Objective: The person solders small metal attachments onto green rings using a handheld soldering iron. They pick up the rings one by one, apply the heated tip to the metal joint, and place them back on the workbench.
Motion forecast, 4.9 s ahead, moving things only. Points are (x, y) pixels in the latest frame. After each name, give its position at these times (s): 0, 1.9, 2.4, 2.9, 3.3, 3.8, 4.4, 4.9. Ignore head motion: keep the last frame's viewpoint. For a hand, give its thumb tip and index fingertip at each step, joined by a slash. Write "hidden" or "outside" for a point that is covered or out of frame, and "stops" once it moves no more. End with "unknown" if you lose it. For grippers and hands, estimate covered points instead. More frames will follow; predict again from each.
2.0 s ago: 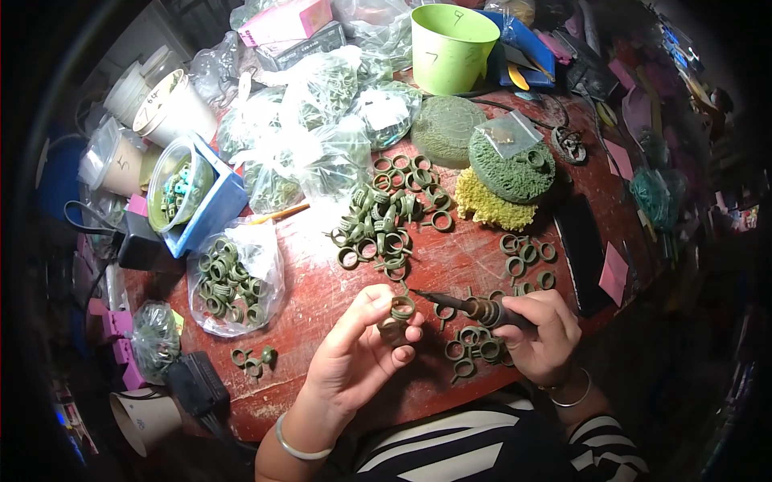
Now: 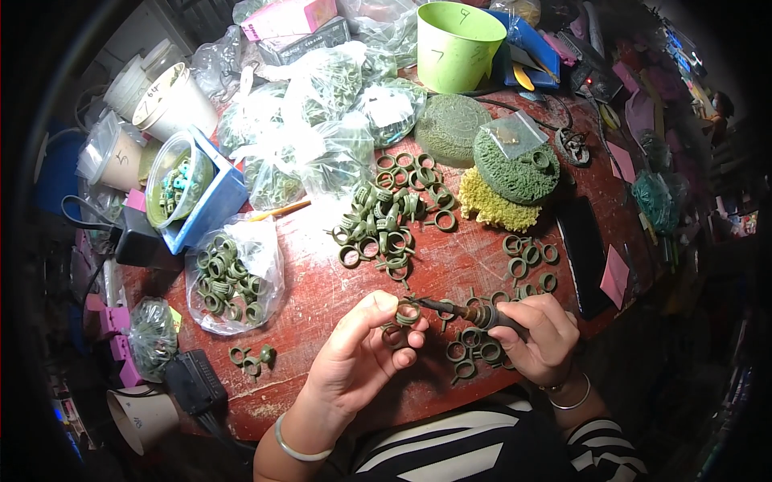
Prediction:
soldering iron: (480, 313) (480, 313) (479, 314) (478, 314) (482, 313) (487, 310) (499, 302) (507, 296)
ridged green ring: hidden (406, 315) (406, 314) (405, 314) (405, 314) (399, 307) (386, 295) (332, 268)
small bunch of green rings: hidden (392, 336) (392, 336) (392, 335) (392, 335) (386, 327) (381, 323) (349, 304)

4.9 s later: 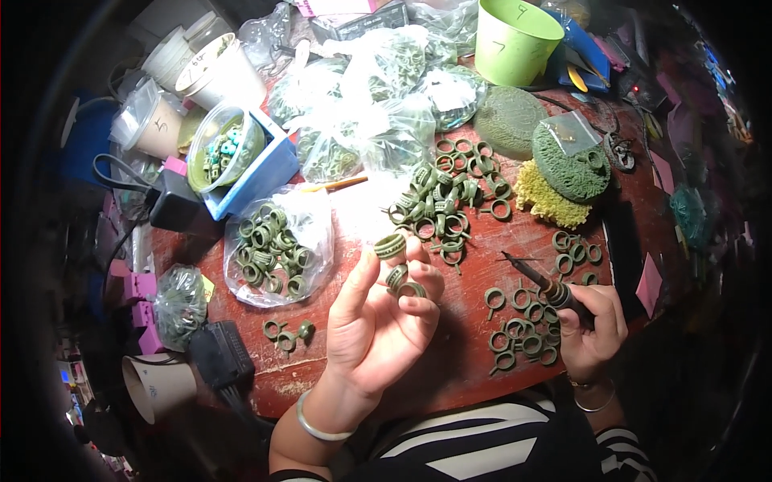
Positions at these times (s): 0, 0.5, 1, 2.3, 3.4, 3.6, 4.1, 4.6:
soldering iron: (554, 290) (553, 288) (557, 277) (520, 299) stops
ridged green ring: (390, 246) (380, 237) (419, 259) (454, 292) stops
small bunch of green rings: (404, 283) (396, 279) (423, 290) (443, 318) stops
left hand: (358, 248)/(396, 237) (349, 241)/(384, 239) (387, 256)/(420, 253) (427, 286)/(456, 295) stops
right hand: (553, 309)/(573, 284) (551, 305)/(570, 280) (553, 300)/(570, 277) (528, 318)/(548, 290) stops

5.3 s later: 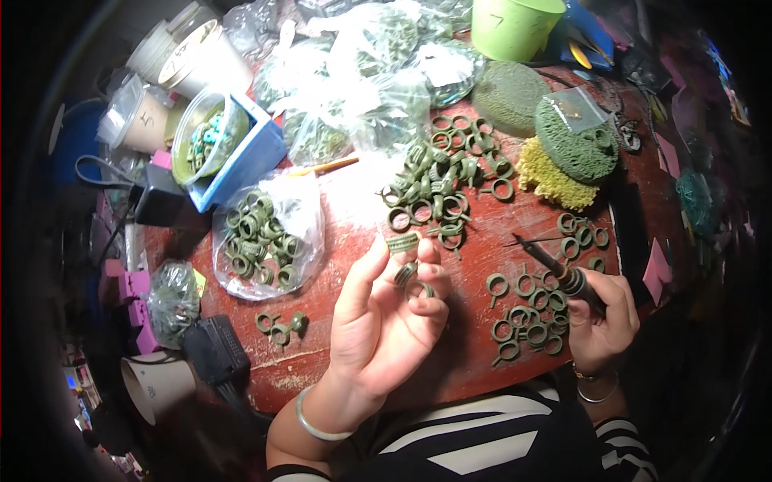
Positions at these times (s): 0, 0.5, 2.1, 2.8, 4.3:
soldering iron: (569, 278) (570, 276) hidden hidden (527, 295)
ridged green ring: (402, 242) (399, 240) (454, 286) stops
small bunch of green rings: (413, 280) (408, 283) (444, 311) stops
left hand: (366, 241)/(412, 236) (359, 241)/(406, 237) (425, 281)/(455, 285) stops

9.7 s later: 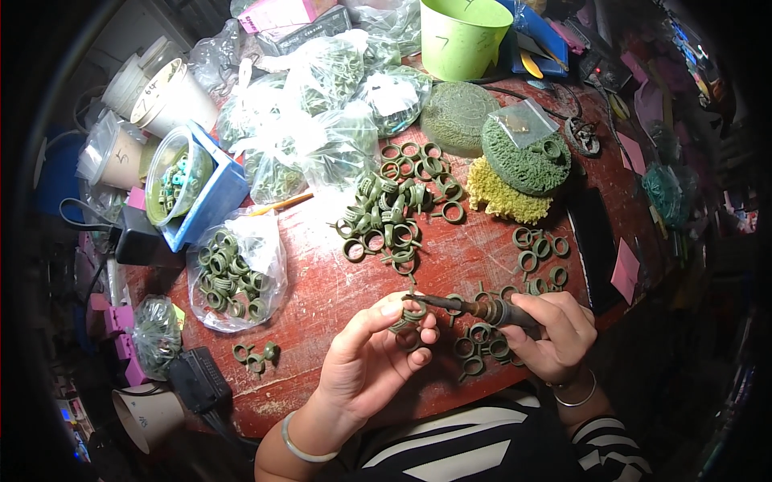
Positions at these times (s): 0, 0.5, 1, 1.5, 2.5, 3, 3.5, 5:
soldering iron: (489, 310) (488, 310) (487, 309) (554, 246) (489, 308) stops

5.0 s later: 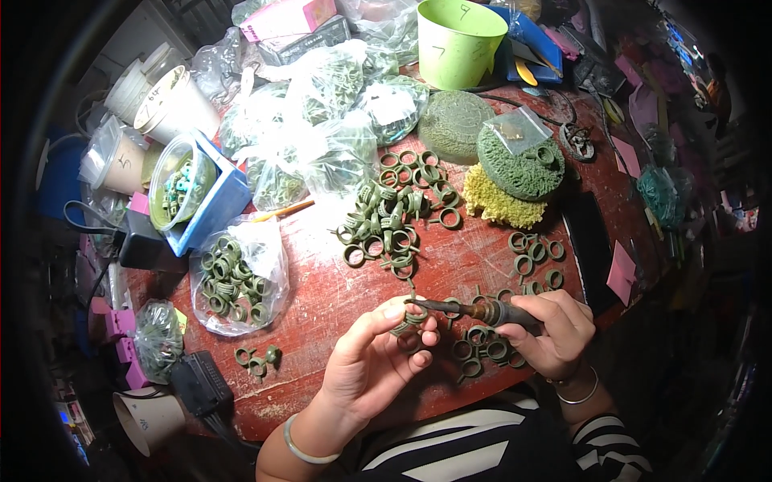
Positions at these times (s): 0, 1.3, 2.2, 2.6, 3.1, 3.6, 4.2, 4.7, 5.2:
soldering iron: (487, 312) (488, 311) (490, 311) (490, 314) (504, 306) (504, 304) (565, 233) stops
ridged green ring: (415, 312) (415, 311) (417, 310) (414, 312) (422, 312) (416, 310) (420, 318) (422, 322) (426, 324)
small bunch of green rings: (407, 335) (405, 335) (408, 333) (406, 335) (410, 339) (386, 319) (395, 323) (408, 344) (411, 346)
left hand: (388, 312)/(414, 304) (386, 307)/(417, 310) (388, 307)/(419, 309) (388, 312)/(414, 304) (404, 319)/(420, 303) (423, 328)/(408, 292) (413, 325)/(413, 299) stops
right hand: (495, 330)/(519, 299) (495, 329)/(520, 299) (496, 329)/(520, 299) (498, 331)/(523, 300) (506, 327)/(530, 294) (507, 322)/(532, 293) (570, 257)/(589, 241) (569, 251)/(586, 238) (571, 251)/(587, 240)

